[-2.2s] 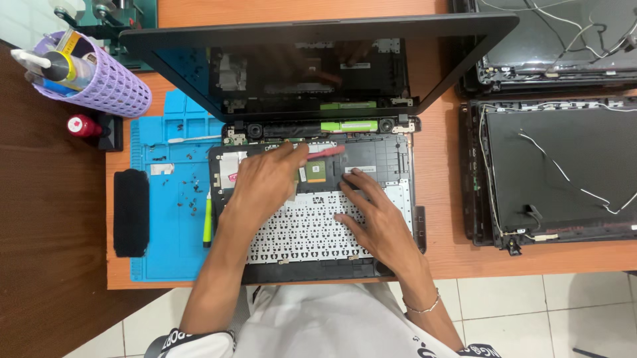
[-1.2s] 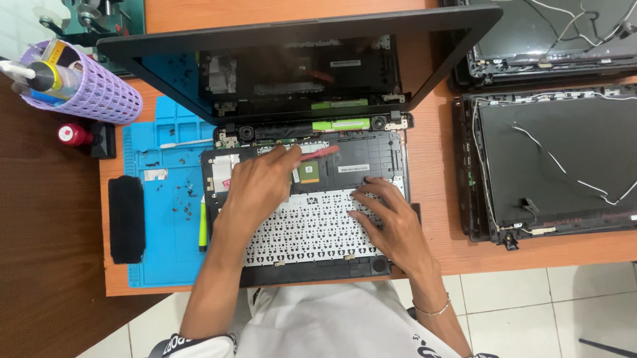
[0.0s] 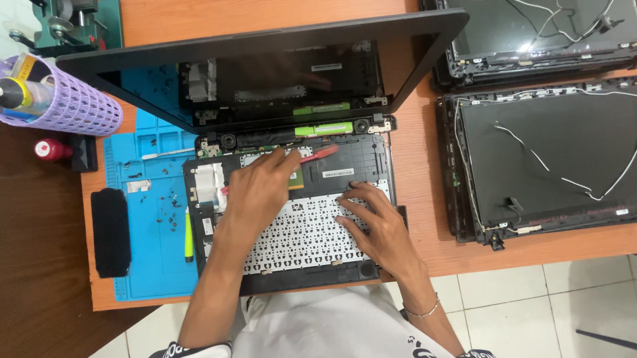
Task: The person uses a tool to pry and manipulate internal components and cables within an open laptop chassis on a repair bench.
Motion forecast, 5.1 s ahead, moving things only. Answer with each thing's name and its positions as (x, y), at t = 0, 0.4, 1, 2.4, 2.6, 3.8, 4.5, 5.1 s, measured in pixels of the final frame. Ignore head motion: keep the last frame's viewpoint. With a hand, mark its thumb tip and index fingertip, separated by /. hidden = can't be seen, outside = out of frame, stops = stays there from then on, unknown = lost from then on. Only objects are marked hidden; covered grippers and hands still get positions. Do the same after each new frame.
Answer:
pink toothbrush: (306, 159) (299, 160) (327, 150) (284, 164) (290, 179) (277, 172) (277, 163) (268, 176)
left hand: (291, 167)/(294, 157) (272, 175)/(288, 155) (304, 163)/(316, 143) (270, 170)/(269, 165) (278, 182)/(274, 182) (266, 177)/(263, 172) (264, 169)/(264, 157) (256, 184)/(255, 182)
right hand: (338, 220)/(339, 202) (337, 220)/(338, 203) (337, 221)/(338, 202) (335, 221)/(336, 204) (334, 222)/(336, 203) (335, 222)/(337, 205) (335, 220)/(336, 202) (329, 209)/(330, 180)

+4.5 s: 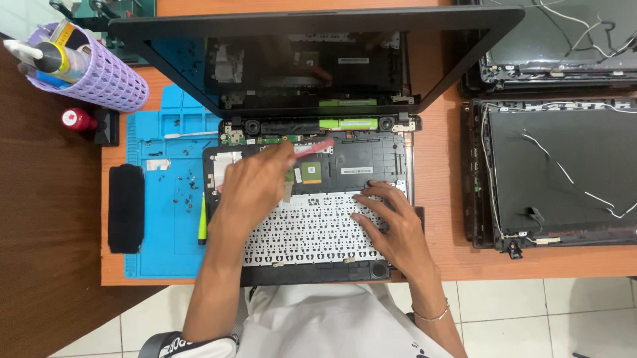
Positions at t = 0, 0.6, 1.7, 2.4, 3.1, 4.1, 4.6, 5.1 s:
pink toothbrush: (302, 154) (290, 166) (310, 169) (311, 163) (311, 162) (323, 153) (302, 156) (296, 160)
left hand: (288, 159)/(289, 147) (278, 173)/(276, 171) (302, 182)/(299, 178) (303, 174)/(301, 170) (304, 174)/(301, 164) (314, 161)/(312, 154) (294, 166)/(291, 162) (289, 168)/(286, 166)
right hand: (353, 217)/(356, 199) (350, 205)/(354, 176) (329, 200)/(334, 171) stops

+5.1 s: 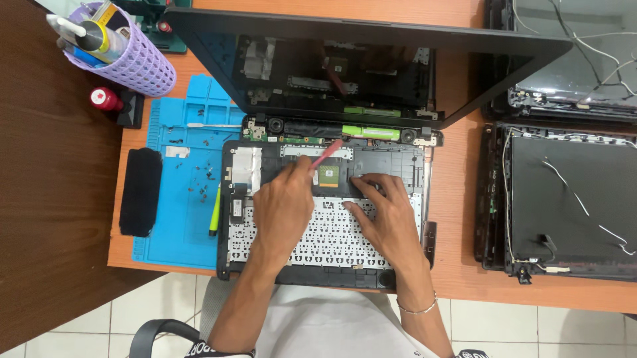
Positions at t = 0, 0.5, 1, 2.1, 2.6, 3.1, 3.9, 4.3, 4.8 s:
pink toothbrush: (317, 163) (315, 175) (318, 176) (316, 186) (297, 200) (297, 201) (308, 189) (316, 176) (319, 179)
left hand: (310, 170)/(306, 168) (307, 185)/(303, 183) (311, 185)/(306, 182) (306, 199)/(304, 197) (286, 209)/(281, 214) (290, 209)/(285, 211) (299, 201)/(297, 195) (307, 188)/(304, 183) (309, 191)/(305, 186)

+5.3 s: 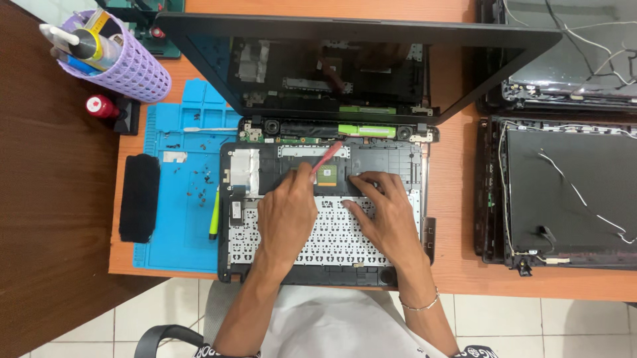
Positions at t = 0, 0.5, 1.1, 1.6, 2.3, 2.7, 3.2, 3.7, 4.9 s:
pink toothbrush: (318, 165) (326, 169) (321, 156) (291, 163) (278, 172) (272, 182) (277, 168) (262, 164) (263, 184)
left hand: (311, 177)/(307, 177) (316, 175)/(313, 175) (309, 167)/(309, 165) (283, 174)/(280, 174) (271, 183)/(267, 188) (267, 193)/(261, 200) (270, 178)/(267, 176) (255, 175)/(252, 179) (256, 198)/(252, 201)

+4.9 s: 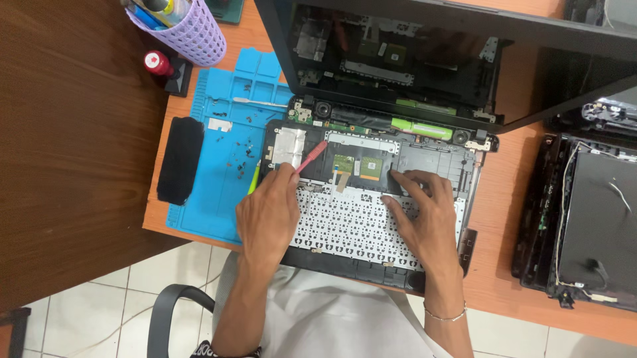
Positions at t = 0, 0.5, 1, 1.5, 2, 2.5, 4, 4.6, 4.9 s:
pink toothbrush: (304, 164) (304, 163) (305, 162) (300, 179) (299, 189) (299, 193) (318, 179) (316, 175) (317, 169)
left hand: (294, 177)/(290, 179) (295, 176)/(290, 177) (297, 173)/(292, 176) (291, 189)/(288, 187) (290, 199)/(286, 197) (288, 204)/(283, 203) (307, 187)/(304, 189) (298, 180)/(303, 175) (298, 175)/(304, 171)

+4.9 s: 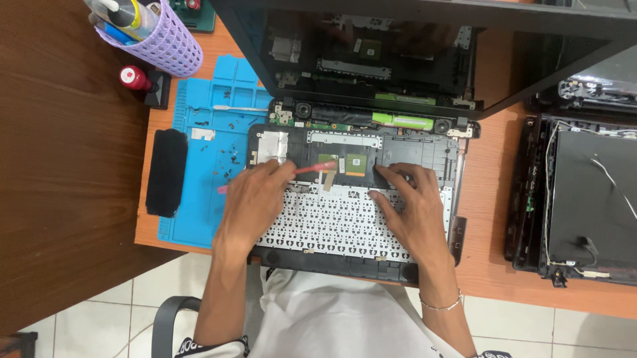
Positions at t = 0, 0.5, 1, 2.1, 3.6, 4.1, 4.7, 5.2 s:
pink toothbrush: (302, 170) (311, 170) (296, 167) (307, 172) (288, 154) (285, 163) (287, 152) (285, 144)
left hand: (283, 178)/(289, 173) (297, 179)/(296, 176) (285, 176)/(283, 174) (296, 178)/(291, 178) (275, 161)/(274, 161) (271, 167)/(269, 167) (273, 162)/(269, 163) (274, 152)/(271, 150)

